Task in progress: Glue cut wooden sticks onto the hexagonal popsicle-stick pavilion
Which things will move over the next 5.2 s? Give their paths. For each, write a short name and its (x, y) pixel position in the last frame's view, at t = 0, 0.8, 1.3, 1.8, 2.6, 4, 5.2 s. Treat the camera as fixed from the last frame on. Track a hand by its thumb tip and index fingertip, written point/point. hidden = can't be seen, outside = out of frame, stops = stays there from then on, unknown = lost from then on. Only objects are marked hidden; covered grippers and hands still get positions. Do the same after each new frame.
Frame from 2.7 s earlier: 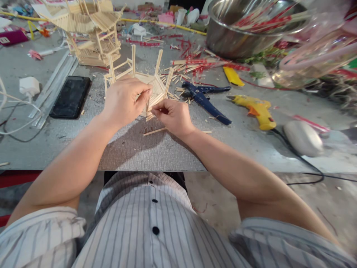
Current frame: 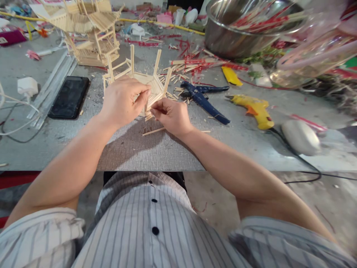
left hand: (154, 91)/(150, 99) (150, 94)/(156, 91) (150, 94)/(154, 92) (150, 94)/(152, 95) (150, 92)/(156, 89) (151, 93)/(153, 91) (150, 92)/(155, 93)
right hand: (152, 111)/(151, 111) (154, 111)/(152, 110) (153, 112)/(150, 111) (152, 111)/(150, 111) (152, 113)/(148, 101) (153, 111)/(152, 111) (152, 110)/(151, 111)

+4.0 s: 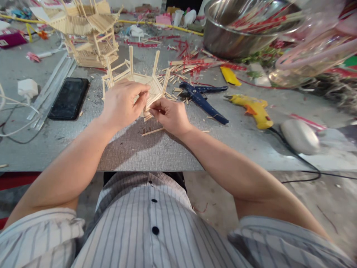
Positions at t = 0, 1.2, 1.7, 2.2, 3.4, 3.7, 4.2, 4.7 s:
right hand: (152, 112)/(151, 112) (151, 111)/(150, 111) (151, 111)/(150, 112) (151, 111)/(150, 112) (151, 111)/(149, 111) (151, 111)/(149, 111) (153, 111)/(150, 104) (176, 85)/(171, 86)

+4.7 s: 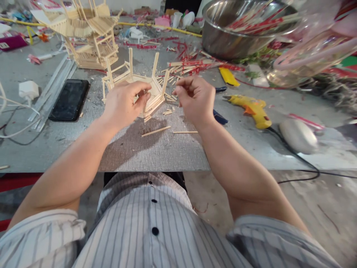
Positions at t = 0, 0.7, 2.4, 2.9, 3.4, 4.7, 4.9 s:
yellow hot glue gun: (252, 108) (252, 108) (252, 108) (251, 106) (255, 96) (182, 106) (183, 106)
short cut wooden stick: hidden (182, 92) (171, 112) (171, 123) (176, 127) (176, 130) (176, 130)
left hand: (150, 95)/(151, 92) (139, 89)/(143, 90) (166, 119)/(163, 123) (168, 127)/(165, 132) (172, 131)/(169, 135) stops
right hand: (175, 86)/(170, 87) (181, 92)/(179, 93) (176, 111)/(175, 113) (244, 112)/(252, 111) (246, 108)/(259, 103) (171, 116)/(171, 110) (170, 116)/(171, 110)

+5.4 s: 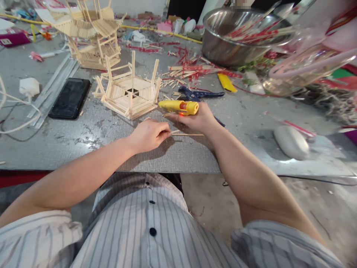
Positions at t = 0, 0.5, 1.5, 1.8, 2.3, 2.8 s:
yellow hot glue gun: (181, 108) (181, 107) (182, 108) (183, 106) (184, 106) (192, 105)
right hand: (168, 117)/(171, 113) (168, 117)/(171, 113) (169, 118)/(170, 113) (170, 118)/(171, 113) (169, 116)/(172, 111) (176, 116)/(177, 110)

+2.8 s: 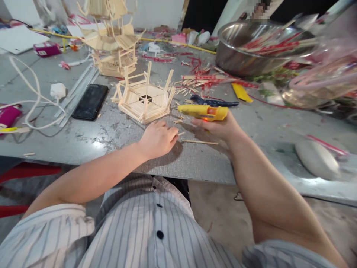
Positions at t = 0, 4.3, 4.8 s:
left hand: (176, 137)/(171, 138) (248, 117)/(237, 123) (243, 116)/(234, 122)

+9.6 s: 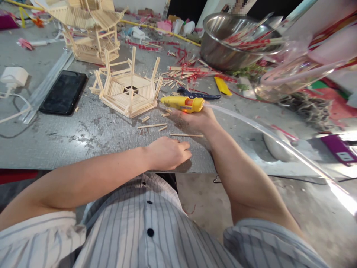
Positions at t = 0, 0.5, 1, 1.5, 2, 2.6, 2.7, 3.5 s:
yellow hot glue gun: (185, 103) (235, 80) (247, 105) (244, 108) (241, 112) stops
long translucent glue stick: (276, 138) (301, 128) (297, 102) (290, 111) (282, 120) stops
short cut wooden stick: hidden hidden hidden hidden hidden (164, 86) (165, 85) (158, 102)
left hand: (181, 158)/(179, 158) (180, 158)/(176, 158) (178, 158)/(174, 161) (180, 166)/(174, 169) (176, 162)/(170, 163) (178, 162)/(173, 160) (179, 162)/(173, 161) (171, 141)/(159, 127)
right hand: (170, 113)/(171, 107) (213, 84)/(217, 88) (251, 89)/(247, 103) unknown

